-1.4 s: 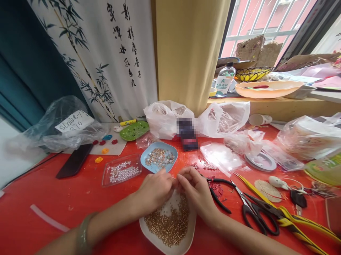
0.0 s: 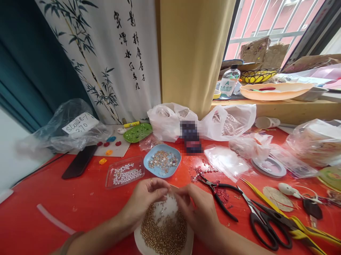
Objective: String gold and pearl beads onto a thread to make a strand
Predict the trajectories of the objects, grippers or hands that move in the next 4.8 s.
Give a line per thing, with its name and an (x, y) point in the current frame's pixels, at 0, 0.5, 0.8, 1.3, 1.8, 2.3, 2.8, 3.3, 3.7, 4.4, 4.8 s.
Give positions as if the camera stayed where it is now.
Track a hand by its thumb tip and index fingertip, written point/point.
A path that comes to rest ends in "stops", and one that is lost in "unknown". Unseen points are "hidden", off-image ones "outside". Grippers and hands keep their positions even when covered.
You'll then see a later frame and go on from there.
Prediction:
left hand: (170, 189)/(170, 188) (169, 188)/(167, 186) (169, 190)/(168, 188) (170, 190)/(168, 188) (169, 190)/(168, 187) (170, 190)/(168, 187) (169, 189)/(168, 184) (160, 211)/(166, 214) (167, 194)/(169, 195) (168, 189)/(167, 187) (169, 195)/(170, 192)
right hand: (177, 195)/(176, 200) (181, 197)/(182, 206) (181, 197)/(183, 206) (182, 197)/(182, 205) (183, 197)/(183, 204) (183, 198)/(182, 204) (176, 195)/(175, 198) (178, 190)/(175, 193) (176, 196)/(169, 194) (178, 199)/(179, 209) (177, 200)/(174, 209)

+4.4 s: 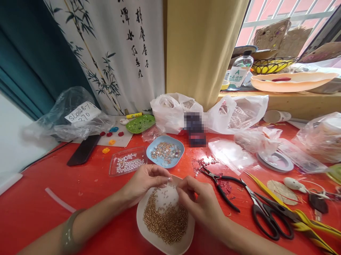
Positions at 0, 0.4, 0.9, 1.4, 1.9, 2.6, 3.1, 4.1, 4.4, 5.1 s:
thread strung with gold and pearl beads: (206, 163) (206, 163) (206, 163) (198, 166) (199, 165) (205, 164) (202, 161) stops
left hand: (172, 179)/(171, 177) (173, 184)/(173, 182) (172, 180)/(174, 181) (149, 150)/(149, 151) (150, 153)/(150, 154) (167, 177)/(172, 176) (159, 164)/(160, 171) (168, 188)/(168, 192) (170, 179)/(169, 179) (170, 177)/(169, 176)
right hand: (181, 189)/(182, 198) (180, 190)/(178, 198) (176, 186)/(171, 185) (195, 161)/(194, 163) (201, 157)/(198, 165) (176, 182)/(169, 174) (183, 178)/(180, 183) (176, 188)/(173, 193) (179, 184)/(178, 189) (180, 188)/(181, 194)

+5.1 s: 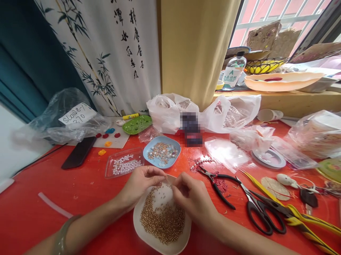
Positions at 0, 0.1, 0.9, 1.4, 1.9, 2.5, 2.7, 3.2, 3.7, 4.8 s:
left hand: (166, 177)/(165, 176) (166, 177)/(166, 175) (166, 177)/(166, 175) (166, 177)/(166, 175) (165, 177)/(166, 177) (165, 184)/(170, 170) (150, 159)/(156, 155) (138, 149)/(140, 148) (165, 220)/(174, 213) (128, 153)/(134, 154)
right hand: (176, 188)/(178, 193) (177, 188)/(178, 193) (176, 187)/(178, 193) (174, 185)/(175, 192) (174, 187)/(172, 191) (173, 183)/(168, 179) (175, 180)/(170, 177) (176, 180)/(171, 183) (178, 175)/(174, 178) (174, 179)/(171, 181)

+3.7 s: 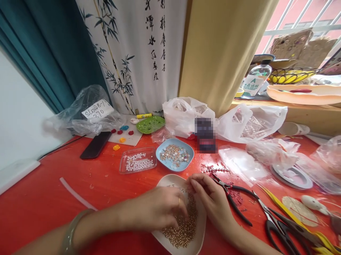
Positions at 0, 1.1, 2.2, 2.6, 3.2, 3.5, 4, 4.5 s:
left hand: (179, 225)/(188, 220) (142, 152)/(146, 153) (150, 157)/(152, 158) (149, 149)/(149, 149) (149, 159)/(152, 158) (152, 159)/(153, 160) (184, 183)/(182, 181) (181, 181)/(180, 180)
right hand: (193, 181)/(189, 183) (189, 185)/(186, 187) (191, 184)/(188, 186) (191, 185)/(188, 186) (191, 185)/(187, 188) (190, 186)/(187, 188) (191, 186)/(190, 192) (189, 192)/(190, 199)

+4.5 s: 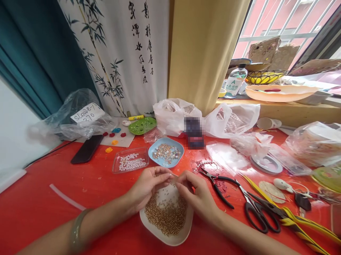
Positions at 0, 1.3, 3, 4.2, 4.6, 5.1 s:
left hand: (171, 175)/(170, 173) (174, 181)/(173, 179) (162, 161)/(162, 163) (161, 155)/(163, 155) (162, 155)/(163, 156) (162, 153)/(163, 154)
right hand: (178, 183)/(179, 189) (177, 185)/(178, 191) (207, 148)/(205, 151) (177, 180)/(176, 185) stops

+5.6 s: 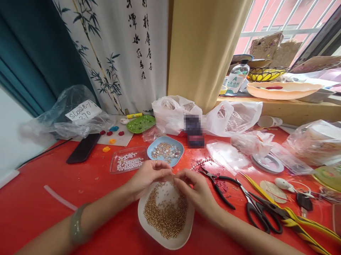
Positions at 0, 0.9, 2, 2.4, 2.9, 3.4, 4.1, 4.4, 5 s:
white pearl bead: hidden hidden hidden hidden hidden hidden hidden (161, 158) (171, 171)
left hand: (172, 170)/(170, 169) (172, 170)/(172, 169) (174, 172)/(172, 168) (172, 171)/(172, 168) (137, 149)/(138, 150) (133, 153)/(135, 154) (136, 154)/(138, 156) (159, 158)/(159, 158) (171, 172)/(169, 169)
right hand: (177, 180)/(175, 185) (179, 179)/(179, 186) (176, 177)/(175, 182) (176, 178)/(172, 174) (178, 179)/(174, 180) (178, 180)/(173, 180) (178, 181)/(173, 182) (179, 178)/(174, 181) (177, 182)/(175, 188)

